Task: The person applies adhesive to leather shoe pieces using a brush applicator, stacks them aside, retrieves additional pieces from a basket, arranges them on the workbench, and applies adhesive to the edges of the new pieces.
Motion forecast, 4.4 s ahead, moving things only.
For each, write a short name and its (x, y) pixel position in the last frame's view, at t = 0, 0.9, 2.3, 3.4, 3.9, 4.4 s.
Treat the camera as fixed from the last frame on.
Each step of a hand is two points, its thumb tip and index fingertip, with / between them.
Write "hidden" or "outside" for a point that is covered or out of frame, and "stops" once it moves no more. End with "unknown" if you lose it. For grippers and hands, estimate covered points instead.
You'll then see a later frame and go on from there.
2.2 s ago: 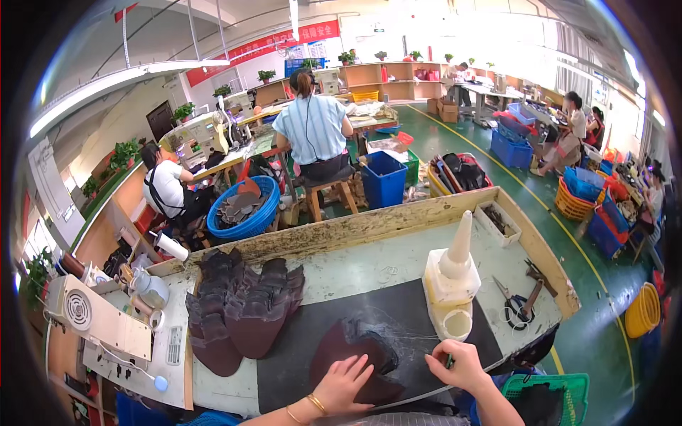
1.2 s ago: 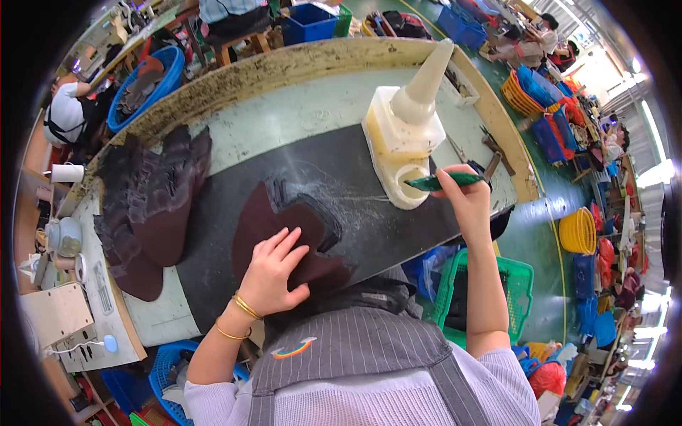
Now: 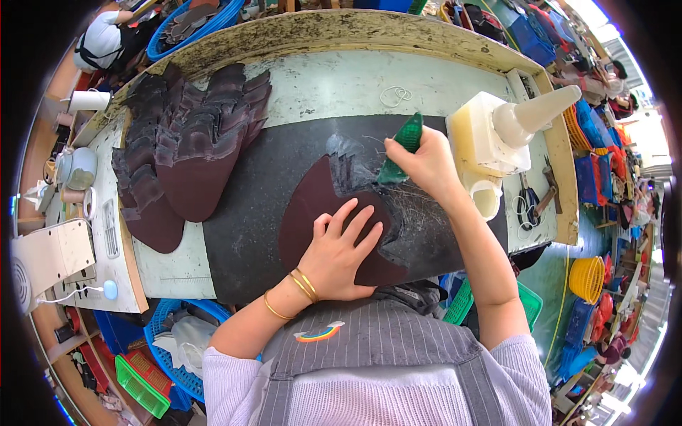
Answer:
green glue brush: (402, 149) (435, 184) (427, 260) (408, 214) (450, 259) (429, 253)
left hand: (368, 282)/(378, 225) (346, 280)/(367, 233) (357, 278)/(351, 246) (353, 282)/(351, 251) (352, 278)/(350, 245) (347, 275)/(348, 243)
right hand: (381, 141)/(393, 148) (427, 175)/(425, 175) (417, 264)/(422, 261) (394, 216)/(401, 211) (425, 250)/(429, 246) (433, 252)/(429, 237)

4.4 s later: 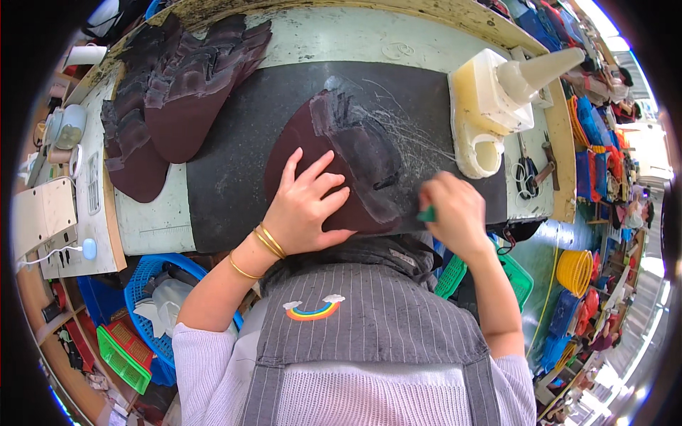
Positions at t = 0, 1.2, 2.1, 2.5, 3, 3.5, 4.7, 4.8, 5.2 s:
green glue brush: (428, 214) (497, 163) (382, 101) (423, 180) (432, 131) (398, 126) (382, 107) (361, 122) (389, 90)
left hand: (341, 231)/(345, 194) (349, 245)/(363, 174) (359, 239)/(374, 182) (351, 236)/(368, 189) (347, 239)/(368, 190) (354, 241)/(368, 199) (357, 237)/(347, 208) (359, 240)/(349, 210) (343, 229)/(350, 201)
right hand: (433, 214)/(430, 196) (494, 150)/(490, 156) (367, 95)/(378, 106) (417, 170)/(420, 173) (426, 117)/(425, 123) (379, 118)/(391, 125) (369, 105)/(371, 101) (349, 122)/(352, 116) (369, 89)/(380, 84)

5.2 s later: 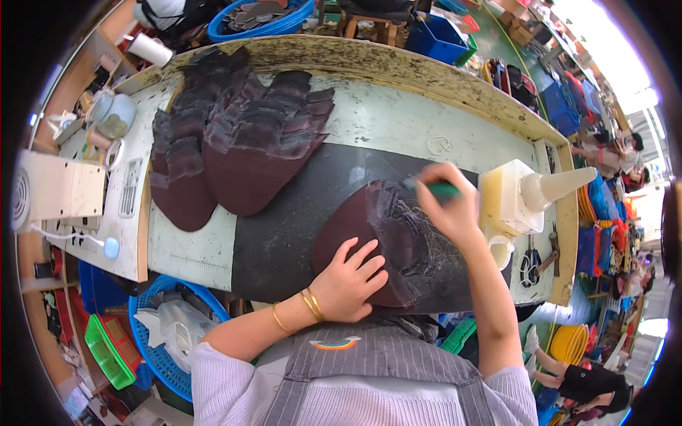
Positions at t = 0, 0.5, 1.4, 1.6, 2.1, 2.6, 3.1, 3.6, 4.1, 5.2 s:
green glue brush: (435, 189) (425, 312) (455, 225) (444, 209) (450, 264) (456, 249) (422, 251) (454, 287) (409, 198) (522, 269)
maroon leather shoe piece: (368, 245) (241, 207) (242, 173) (242, 173) (242, 173) (242, 173) (242, 173) (242, 173) (242, 173) hidden
left hand: (368, 300)/(380, 278) (230, 235)/(229, 209) (381, 313)/(407, 266) (380, 313)/(404, 265) (381, 315)/(400, 278) (367, 311)/(393, 275) (373, 311)/(379, 280) (373, 308)/(375, 280) (378, 314)/(379, 285) (354, 272)/(357, 219)
right hand: (418, 184)/(428, 182) (409, 306)/(418, 300) (451, 215)/(448, 222) (432, 200)/(437, 215) (441, 251)/(445, 256) (458, 235)/(453, 239) (406, 246)/(414, 248) (439, 282)/(444, 282) (392, 195)/(403, 192) (523, 258)/(521, 260)

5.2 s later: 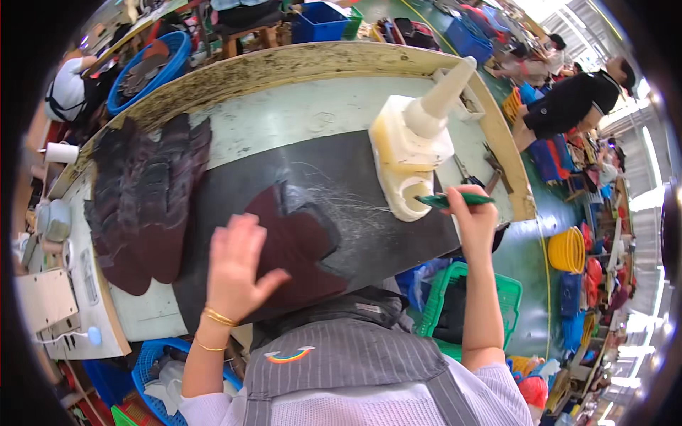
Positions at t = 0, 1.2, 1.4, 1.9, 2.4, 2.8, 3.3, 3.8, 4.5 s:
green glue brush: (453, 200) (376, 222) (367, 228) (334, 234) (372, 255) (308, 214) (351, 288) (443, 219) (347, 190)
maroon leather shoe piece: (290, 245) (290, 245) (290, 245) (290, 245) (290, 245) (290, 245) (277, 210) (149, 241) (160, 253)
left hand: (280, 273)/(257, 224) (323, 300)/(325, 254) (319, 302)/(322, 260) (319, 304)/(305, 275) (317, 294)/(300, 267) (322, 302)/(304, 275) (267, 247)/(269, 232) (179, 252)/(153, 237) (323, 302)/(323, 248)
right hand: (448, 189)/(449, 192) (365, 215)/(369, 219) (354, 220)/(357, 223) (316, 233)/(330, 233) (356, 255)/(362, 255) (294, 218)/(300, 212) (337, 291)/(335, 275) (434, 213)/(440, 207) (332, 181)/(339, 189)

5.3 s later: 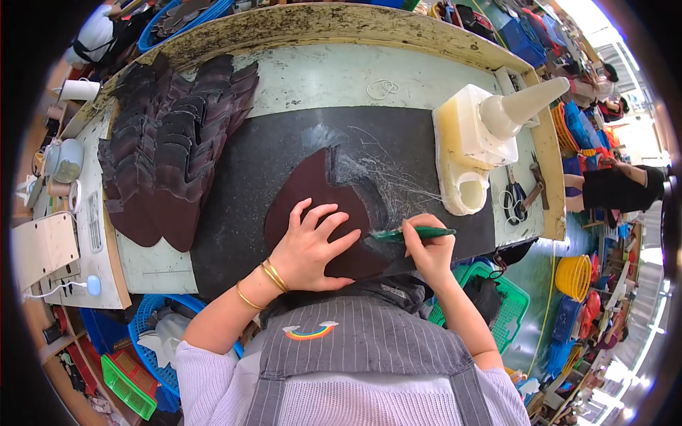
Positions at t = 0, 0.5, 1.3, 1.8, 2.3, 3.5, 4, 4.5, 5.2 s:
green glue brush: (413, 233) (359, 181) (368, 158) (392, 164) (426, 264) (494, 193) (389, 167) (418, 216) (374, 186)
maroon leather shoe piece: (320, 215) (320, 215) (320, 215) (320, 215) (167, 233) (170, 226) stops
left hand: (346, 280)/(355, 236) (345, 282)/(345, 248) (349, 279)/(340, 248) (337, 267)/(341, 244) (175, 282)/(164, 260) (325, 283)/(336, 235) (332, 279)/(348, 234) (317, 226)/(308, 182) (312, 209)/(306, 171)
right hand: (403, 224)/(405, 229) (344, 182)/(359, 186) (357, 155)/(358, 151) (375, 163)/(382, 159) (399, 257)/(408, 253) (496, 173)/(489, 177) (381, 159)/(392, 175) (407, 207)/(410, 212) (357, 176)/(364, 178)

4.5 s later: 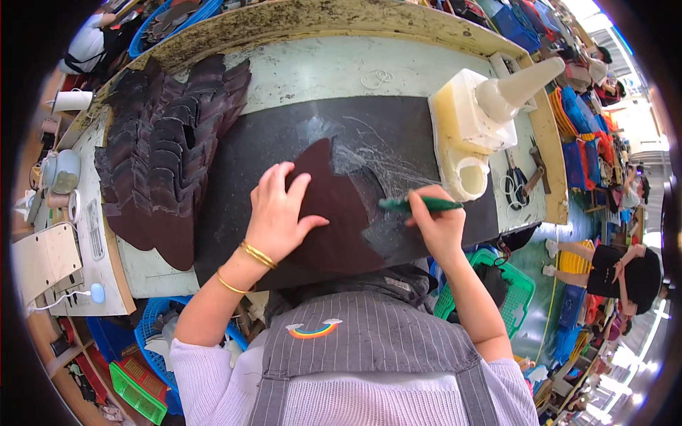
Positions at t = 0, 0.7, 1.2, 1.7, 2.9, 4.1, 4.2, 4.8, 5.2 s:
green glue brush: (420, 204) (374, 176) (377, 220) (401, 169) (403, 269) (482, 187) (482, 187) (482, 187) hidden
maroon leather shoe piece: (328, 208) (325, 211) (325, 211) (325, 211) (325, 211) (325, 211) (188, 234) (202, 223) (218, 235)
fanned stack of maroon leather shoe pieces: (183, 155) (183, 155) (183, 155) (183, 155) (183, 155) (183, 155) (178, 166) (166, 162) (144, 181)
left hand: (318, 220)/(307, 175) (312, 202)/(304, 165) (313, 198)/(305, 166) (313, 198)/(303, 166) (315, 187)/(304, 157) (166, 235)/(159, 231) (166, 243)/(167, 234) (173, 227)/(174, 208) (178, 243)/(178, 218)
right hand: (408, 195)/(411, 200) (356, 167)/(363, 168) (363, 219)/(373, 219) (387, 167)/(391, 164) (392, 274)/(398, 267) (262, 74)/(285, 74) (246, 62)/(255, 76) (230, 113)/(230, 93) (236, 112)/(228, 85)

